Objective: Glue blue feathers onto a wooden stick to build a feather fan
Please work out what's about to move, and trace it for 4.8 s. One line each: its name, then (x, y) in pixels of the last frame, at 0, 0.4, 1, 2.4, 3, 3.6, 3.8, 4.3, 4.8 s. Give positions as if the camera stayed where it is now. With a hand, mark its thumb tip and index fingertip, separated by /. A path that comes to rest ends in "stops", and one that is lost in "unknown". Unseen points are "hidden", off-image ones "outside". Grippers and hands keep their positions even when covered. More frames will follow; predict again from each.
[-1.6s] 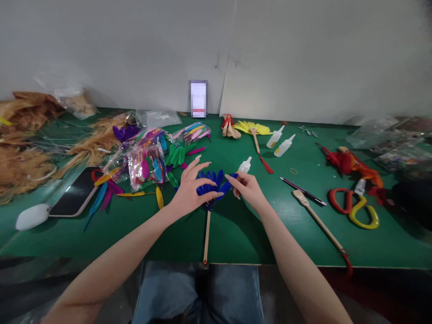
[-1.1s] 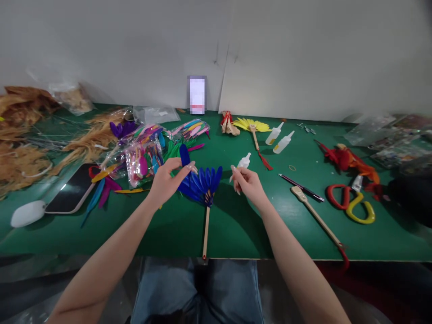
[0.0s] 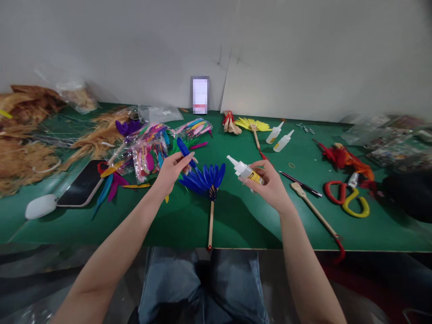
white glue bottle with yellow label: (246, 172) (236, 183) (219, 179) (231, 179) (217, 179) stops
single blue feather: (185, 150) (182, 150) (200, 161) (198, 162) (207, 172) (206, 176) stops
left hand: (194, 156)/(193, 162) (191, 154)/(190, 164) (205, 169)/(194, 178) (207, 169)/(212, 167) (217, 179)/(218, 174) (219, 185)/(220, 171) (219, 188)/(219, 175) (219, 188)/(218, 179) (218, 189)/(215, 187)
right hand: (242, 180)/(247, 168) (228, 184)/(233, 184) (208, 182)/(230, 184) (219, 183)/(224, 183) (211, 184)/(217, 190) (212, 188)/(218, 187) (212, 189)/(223, 192) (216, 186)/(228, 188) (213, 188)/(226, 189)

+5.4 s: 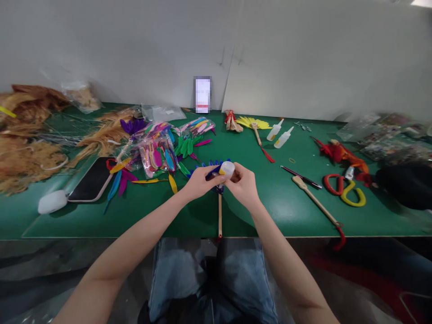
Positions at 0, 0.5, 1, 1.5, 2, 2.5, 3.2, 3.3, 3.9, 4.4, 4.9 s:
white glue bottle with yellow label: (226, 170) (226, 170) (226, 170) (226, 170) (227, 169) (231, 164) (228, 167) (227, 167) (232, 166) (236, 164) (234, 170)
single blue feather: (213, 171) (214, 171) (214, 171) (214, 171) (214, 171) (218, 166) (214, 170) (213, 169) (201, 154) stops
left hand: (229, 176)/(223, 178) (230, 175)/(225, 176) (230, 175)/(223, 177) (229, 174)/(222, 178) (229, 174)/(223, 176) (234, 169)/(229, 170) (231, 174)/(224, 176) (230, 174)/(222, 176) (209, 152)/(215, 160) (208, 150)/(212, 163) (207, 150)/(211, 164)
right hand: (222, 178)/(231, 179) (223, 178)/(231, 179) (223, 177)/(230, 177) (221, 177)/(230, 178) (222, 176)/(231, 177) (228, 172)/(237, 172) (223, 177)/(234, 176) (221, 178)/(232, 176) unknown

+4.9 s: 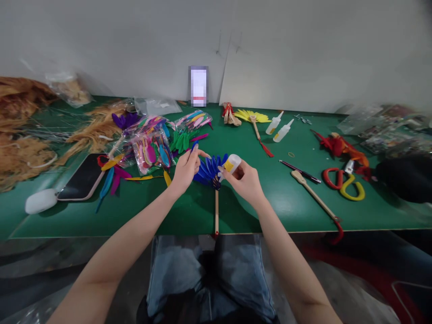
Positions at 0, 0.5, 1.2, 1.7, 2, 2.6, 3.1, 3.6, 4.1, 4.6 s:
white glue bottle with yellow label: (230, 166) (229, 167) (230, 167) (229, 166) (227, 167) (222, 170) (223, 170) stops
right hand: (220, 171)/(227, 171) (219, 172)/(227, 173) (219, 171)/(228, 173) (219, 171)/(228, 174) (216, 173)/(225, 175) (212, 177)/(221, 178) (214, 176)/(221, 176) (213, 175)/(223, 177) stops

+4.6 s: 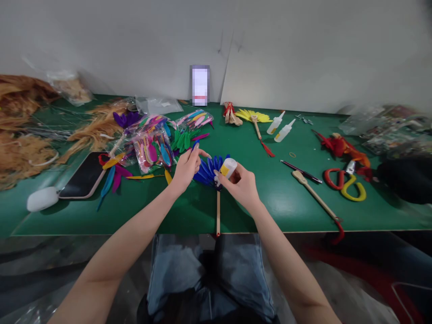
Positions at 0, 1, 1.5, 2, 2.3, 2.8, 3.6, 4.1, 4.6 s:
white glue bottle with yellow label: (227, 168) (235, 166) (236, 165) (233, 167) (229, 169) (231, 169) (235, 166) (236, 166) (241, 166)
right hand: (216, 174)/(225, 177) (223, 170)/(229, 171) (223, 170)/(229, 171) (219, 173)/(229, 177) (218, 173)/(227, 177) (221, 172)/(228, 175) (221, 172)/(230, 176) (223, 170)/(231, 175) (229, 169)/(238, 174)

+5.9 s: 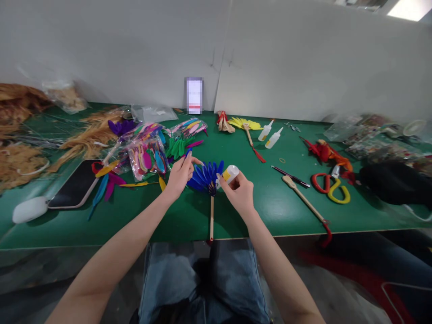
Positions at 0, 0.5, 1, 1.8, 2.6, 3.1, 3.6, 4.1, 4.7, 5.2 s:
white glue bottle with yellow label: (228, 176) (227, 176) (229, 177) (226, 180) (226, 179) (229, 180) (234, 177) (247, 167) (267, 163) (274, 170)
single blue feather: (187, 157) (187, 157) (187, 157) (187, 157) (186, 156) (187, 156) (187, 156) (185, 156) (188, 163) (194, 167)
left hand: (194, 152)/(200, 166) (195, 152)/(200, 166) (194, 153)/(200, 166) (193, 152)/(200, 165) (193, 151)/(200, 165) (193, 152)/(200, 166) (193, 152)/(200, 166) (192, 151)/(199, 165) (194, 153)/(203, 164) (204, 159)/(208, 167)
right hand: (217, 178)/(226, 183) (217, 179)/(226, 185) (218, 181)/(226, 185) (215, 185)/(224, 188) (216, 183)/(226, 187) (218, 183)/(227, 187) (222, 181)/(230, 187) (247, 164)/(240, 172) (277, 163)/(259, 165) (263, 175)/(263, 168)

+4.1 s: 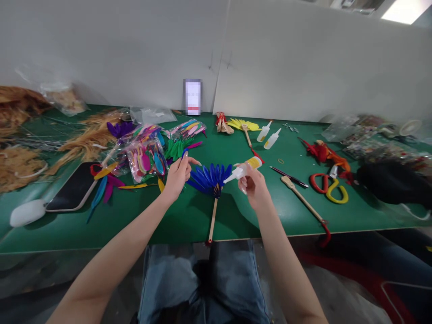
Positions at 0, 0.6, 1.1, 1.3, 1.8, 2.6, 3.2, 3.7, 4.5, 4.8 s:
white glue bottle with yellow label: (246, 168) (265, 164) (272, 171) (251, 169) stops
single blue feather: (184, 157) (187, 165) (193, 169) (190, 167) (191, 167) (241, 185) (241, 175) (239, 175) stops
left hand: (191, 152)/(198, 166) (192, 154)/(202, 165) (203, 161)/(207, 168) (200, 158)/(202, 165) (201, 159)/(198, 161) (248, 179)/(240, 186) (206, 185)/(212, 175) (212, 204)/(220, 184) (215, 212)/(222, 190) unknown
right hand: (245, 165)/(239, 173) (275, 164)/(258, 166) (262, 175)/(261, 169) (243, 175)/(248, 170) (248, 178)/(258, 172) (229, 188)/(232, 193) (234, 173)/(238, 186) (232, 175)/(237, 187) stops

